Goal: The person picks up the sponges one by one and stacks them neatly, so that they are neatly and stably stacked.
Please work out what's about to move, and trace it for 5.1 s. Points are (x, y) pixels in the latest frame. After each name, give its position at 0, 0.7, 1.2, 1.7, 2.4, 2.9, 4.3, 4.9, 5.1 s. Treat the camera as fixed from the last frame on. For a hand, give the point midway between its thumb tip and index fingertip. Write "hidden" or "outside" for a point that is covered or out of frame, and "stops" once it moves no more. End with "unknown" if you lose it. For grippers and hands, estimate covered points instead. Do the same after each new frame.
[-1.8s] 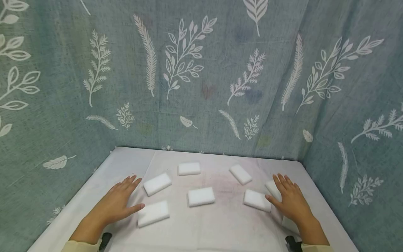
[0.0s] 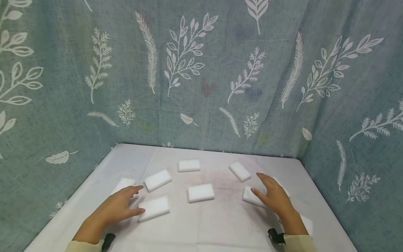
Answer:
white rectangular sponge: (201, 193) (201, 193) (201, 193) (201, 193) (201, 193) (202, 194) (211, 201) stops
white rectangular sponge: (154, 208) (154, 208) (154, 208) (154, 208) (156, 206) (158, 204) (181, 193) (192, 194) (195, 193)
left hand: (138, 198) (142, 205) (137, 211) (136, 213) (139, 208) (141, 205) (165, 194) (176, 194) (178, 194)
right hand: (246, 181) (232, 182) (217, 184) (207, 186) (202, 190) (204, 190) (212, 201) stops

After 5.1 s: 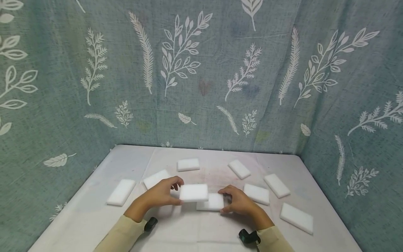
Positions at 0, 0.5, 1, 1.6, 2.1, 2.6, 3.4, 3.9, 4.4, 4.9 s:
white rectangular sponge: (194, 193) (201, 193) (206, 194) (209, 196) (210, 198) stops
left hand: (176, 194) (183, 195) (189, 195) (192, 197) (193, 198) (192, 198) (192, 199) (192, 199) (191, 199) (176, 191)

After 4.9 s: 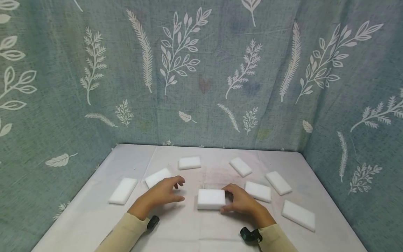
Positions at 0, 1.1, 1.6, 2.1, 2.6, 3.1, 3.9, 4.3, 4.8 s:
white rectangular sponge: (158, 177) (158, 177) (158, 177) (160, 178) (162, 178) (168, 179) (182, 181) (189, 182) (194, 184)
left hand: (177, 190) (151, 180) (147, 181) (146, 181) (149, 179) (155, 181) (168, 181) (175, 183) (180, 187)

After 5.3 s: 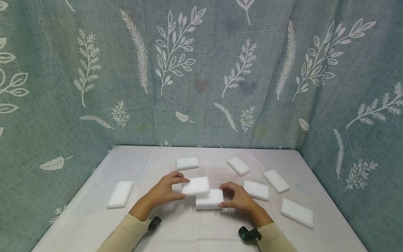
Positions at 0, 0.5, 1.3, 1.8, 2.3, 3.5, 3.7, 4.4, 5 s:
white rectangular sponge: (195, 186) (202, 189) (208, 192) stops
left hand: (181, 189) (188, 192) (194, 195) (195, 196) (195, 196) (195, 196) (195, 196) (181, 193) (162, 188)

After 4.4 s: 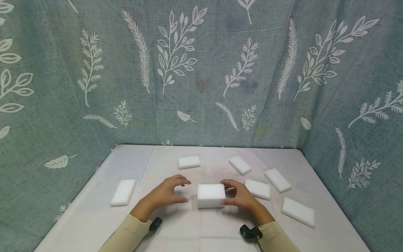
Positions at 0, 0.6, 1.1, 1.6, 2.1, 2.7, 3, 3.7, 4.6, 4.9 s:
white rectangular sponge: (123, 193) (123, 193) (123, 193) (123, 193) (123, 193) (126, 190) (127, 190) (131, 187) (144, 177) (148, 176)
left hand: (182, 191) (163, 186) (146, 181) (134, 180) (124, 184) (122, 188) (122, 190) (122, 188) (135, 178) (138, 176)

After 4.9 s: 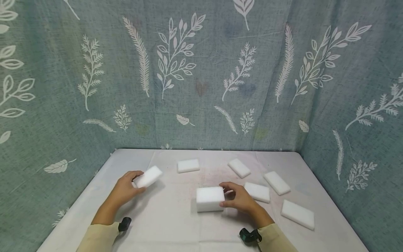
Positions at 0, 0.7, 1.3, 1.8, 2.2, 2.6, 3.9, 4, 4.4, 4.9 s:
white rectangular sponge: (149, 178) (165, 179) (178, 179) (188, 180) (194, 182) (200, 186) (211, 190) stops
left hand: (138, 180) (154, 182) (166, 182) (175, 183) (181, 185) (186, 189) (196, 193) stops

